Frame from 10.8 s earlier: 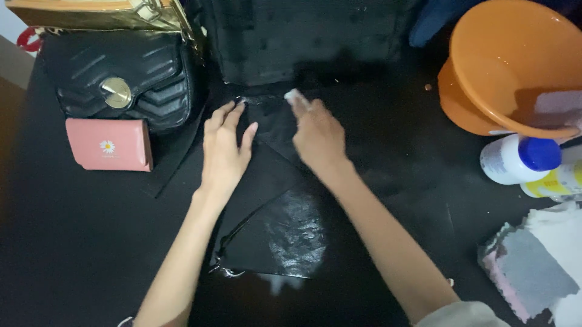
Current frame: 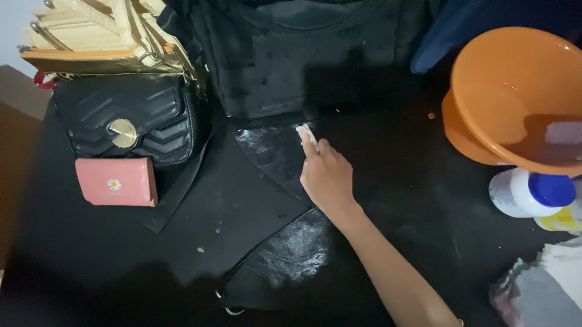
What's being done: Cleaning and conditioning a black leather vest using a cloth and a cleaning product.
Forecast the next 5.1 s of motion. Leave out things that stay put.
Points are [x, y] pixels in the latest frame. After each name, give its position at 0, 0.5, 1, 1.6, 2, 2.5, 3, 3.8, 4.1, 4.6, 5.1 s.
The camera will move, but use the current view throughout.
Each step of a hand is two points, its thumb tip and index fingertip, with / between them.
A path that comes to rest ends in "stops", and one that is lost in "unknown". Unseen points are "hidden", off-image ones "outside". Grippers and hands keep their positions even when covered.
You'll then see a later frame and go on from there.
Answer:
white wiping cloth: [306, 134] [304, 135] [297, 134] [293, 133] [316, 133] [341, 134] [356, 128] [384, 110] [401, 106] [411, 91] [388, 101]
black leather vest with straps: [323, 212] [323, 212] [323, 212] [320, 217] [324, 218] [325, 221] [327, 220] [329, 219] [330, 230] stops
right hand: [309, 157]/[305, 140] [309, 158]/[304, 138] [304, 165]/[296, 139] [292, 155]/[293, 156] [311, 154]/[314, 152] [333, 155]/[337, 155] [351, 154]/[348, 147] [391, 132]/[381, 121] [419, 124]/[404, 106] [414, 113]/[416, 87] [393, 97]/[395, 69]

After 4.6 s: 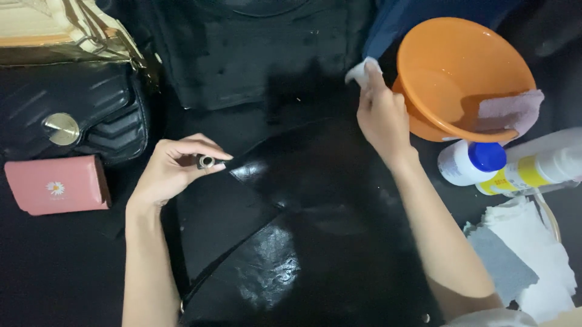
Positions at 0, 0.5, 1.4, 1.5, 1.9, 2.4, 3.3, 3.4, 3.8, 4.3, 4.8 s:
white wiping cloth: [360, 72] [340, 82] [286, 130] [313, 127] [352, 125] [366, 124] [390, 123] [389, 136] [385, 130] [394, 138] [400, 141]
left hand: [225, 167]/[229, 156] [221, 150]/[225, 138] [216, 140]/[213, 128] stops
right hand: [364, 92]/[364, 68] [344, 78]/[344, 51] [281, 151]/[292, 159] [304, 145]/[317, 158] [349, 141]/[359, 150] [369, 140]/[378, 148] [385, 140]/[392, 142] [385, 154]/[391, 148] [373, 150]/[380, 160] [388, 160]/[395, 157] [391, 157]/[399, 164]

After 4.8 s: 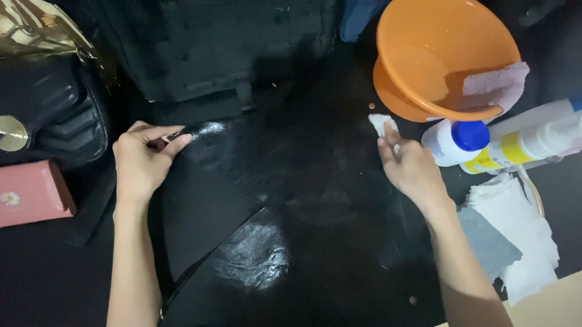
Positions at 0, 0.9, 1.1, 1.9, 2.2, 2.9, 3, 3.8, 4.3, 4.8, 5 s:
white wiping cloth: [382, 125] [345, 123] [274, 128] [213, 137] [200, 151] [193, 161] [199, 168] [238, 135] [247, 135] [205, 147] [209, 152]
left hand: [184, 138]/[179, 125] [174, 139]/[178, 123] [172, 137]/[175, 121] [170, 133]/[171, 129] stops
right hand: [373, 143]/[382, 150] [329, 138]/[342, 152] [272, 152]/[283, 158] [210, 164]/[222, 157] [207, 169]/[208, 153] [195, 177]/[206, 167] [200, 184]/[214, 177] [223, 154]/[241, 133] [248, 165]/[255, 170] [217, 177]/[218, 176] [218, 180]/[221, 183]

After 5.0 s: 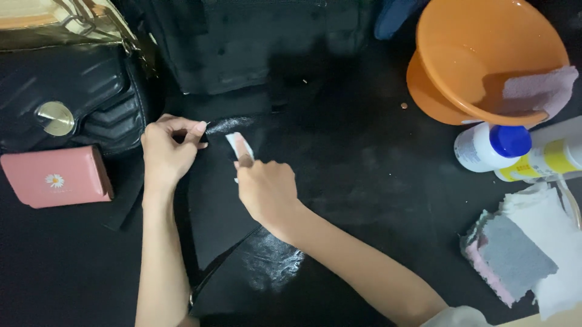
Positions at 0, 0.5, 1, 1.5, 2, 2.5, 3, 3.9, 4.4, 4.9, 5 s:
white wiping cloth: [239, 146] [323, 133] [301, 132] [369, 127] [407, 117] [414, 151] [348, 161] [440, 154] [412, 137] [407, 165] [408, 166]
right hand: [247, 174]/[249, 177] [309, 159]/[316, 155] [298, 160]/[303, 159] [353, 151]/[363, 147] [403, 132]/[410, 117] [409, 175]/[420, 161] [349, 185]/[352, 151] [442, 141]/[436, 146] [427, 156]/[410, 140] [425, 187]/[409, 168] [420, 190]/[408, 169]

